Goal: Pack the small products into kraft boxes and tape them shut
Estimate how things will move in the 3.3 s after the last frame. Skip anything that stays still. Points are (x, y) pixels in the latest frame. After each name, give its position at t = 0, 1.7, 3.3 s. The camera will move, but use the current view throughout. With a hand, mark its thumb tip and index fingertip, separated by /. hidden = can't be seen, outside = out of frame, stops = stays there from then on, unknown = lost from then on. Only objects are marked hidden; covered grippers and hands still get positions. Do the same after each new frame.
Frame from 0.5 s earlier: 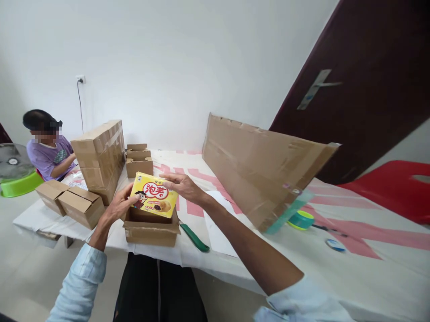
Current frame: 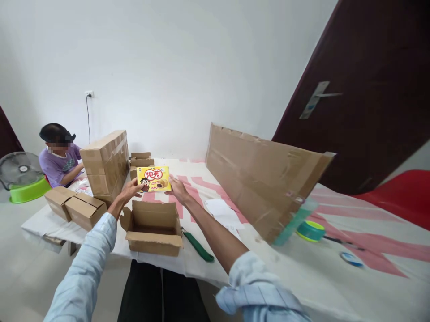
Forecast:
yellow snack box: (153, 179) (152, 164) (146, 172)
small kraft box: (154, 229) (154, 229) (163, 216)
left hand: (147, 184)/(146, 181) (145, 169)/(143, 163) unknown
right hand: (166, 176)/(162, 177) (166, 160)/(165, 157) (180, 205)/(181, 217)

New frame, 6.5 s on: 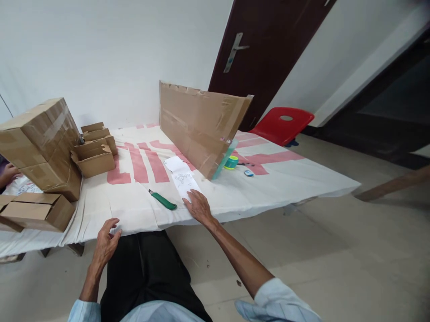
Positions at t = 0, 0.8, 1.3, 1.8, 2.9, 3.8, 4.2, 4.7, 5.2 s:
small kraft box: (39, 212) (39, 212) (39, 212) hidden (134, 211) (138, 206) (122, 207) stops
green utility knife: (163, 200) (165, 204) (189, 187) (169, 197) hidden hidden hidden hidden hidden
left hand: (120, 230)/(120, 221) (43, 220)/(27, 219) unknown
right hand: (183, 198)/(184, 193) (169, 209)/(172, 211) (195, 197)/(196, 199) (175, 205)/(176, 205) (152, 205)/(151, 197) (163, 198)/(159, 197) (123, 205)/(117, 206) (123, 202)/(125, 207) (122, 204)/(123, 206)

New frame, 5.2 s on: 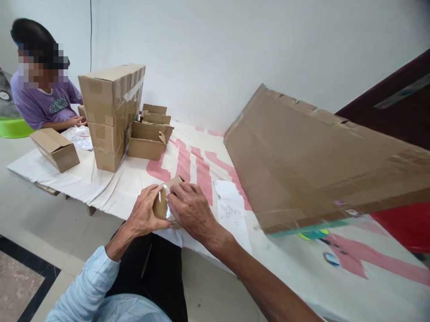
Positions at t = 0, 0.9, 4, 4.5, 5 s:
small kraft box: (167, 200) (169, 201) hidden (144, 195) (149, 197)
right hand: (169, 198)/(167, 200) (170, 196)/(169, 202) (230, 197)/(228, 197) (242, 209)/(237, 207) (239, 226)/(237, 224)

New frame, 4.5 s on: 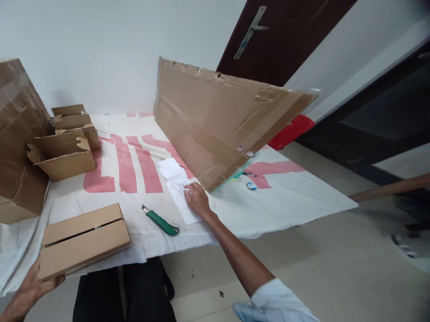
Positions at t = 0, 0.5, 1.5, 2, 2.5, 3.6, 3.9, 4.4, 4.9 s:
small kraft box: (85, 239) (89, 242) (99, 250) (101, 250) (102, 249) (99, 245) (100, 248) (98, 251) (97, 251)
green utility knife: (161, 222) (161, 222) (159, 214) (102, 240) (79, 242) (166, 218) (163, 229) (171, 240) (171, 240)
right hand: (186, 191)/(182, 191) (189, 210)/(187, 208) (156, 220)/(155, 218) (99, 242)/(104, 245) (78, 243)/(87, 246) (170, 221)/(166, 213) (161, 228)/(158, 222) (140, 272)/(127, 279) (134, 269)/(126, 276)

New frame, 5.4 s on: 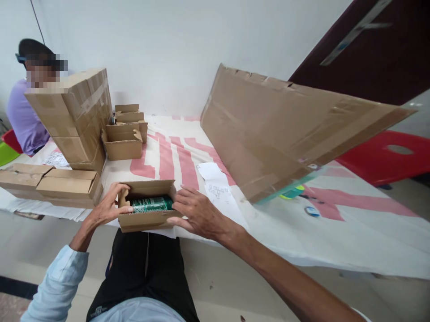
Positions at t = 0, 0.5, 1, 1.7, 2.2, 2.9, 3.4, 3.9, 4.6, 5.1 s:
small kraft box: (147, 207) (149, 206) (151, 215) (150, 209) (151, 210) (149, 201) stops
green cylindrical canister: (151, 205) (151, 205) (151, 205) (144, 210) (144, 208) (158, 178) (138, 146) (145, 146) (143, 154) (150, 108)
left hand: (132, 207)/(130, 192) (129, 210)/(125, 187) (137, 225)/(125, 185) (133, 222)/(120, 185) (134, 226)/(121, 188) (126, 194)/(117, 155) (122, 147)/(113, 125) (125, 140)/(130, 136) (126, 146)/(131, 146) (105, 101)/(118, 85)
right hand: (167, 217)/(176, 217) (171, 216)/(172, 216) (177, 227)/(165, 212) (155, 211)/(142, 204) (153, 218)/(139, 198) (161, 177)/(147, 162) (174, 142)/(161, 127) (167, 135)/(155, 141) (163, 144)/(152, 149) (193, 104)/(174, 93)

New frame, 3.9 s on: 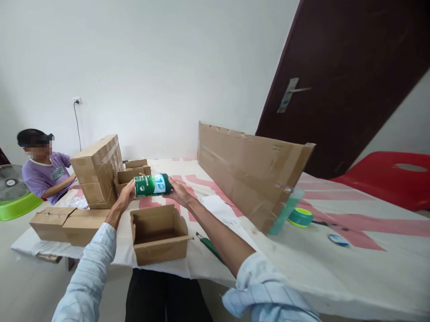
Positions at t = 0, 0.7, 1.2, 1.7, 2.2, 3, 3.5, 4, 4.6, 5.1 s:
small kraft box: (159, 235) (159, 235) (159, 235) (159, 235) (159, 235) (159, 235) (159, 235) (159, 235) (159, 235) (167, 241)
green cylindrical canister: (153, 185) (152, 192) (152, 161) (151, 165) (139, 200) (137, 188) (139, 181) (138, 175) stops
left hand: (137, 181)/(140, 179) (138, 186)/(142, 186) (126, 161)/(133, 151) (138, 168)/(133, 158) (132, 193)/(131, 196) (139, 195)/(141, 183) (146, 186)/(146, 184) (150, 184)/(148, 179) (134, 247)/(130, 215) (146, 257)/(136, 220)
right hand: (168, 176)/(160, 181) (166, 183)/(159, 187) (174, 159)/(166, 151) unknown

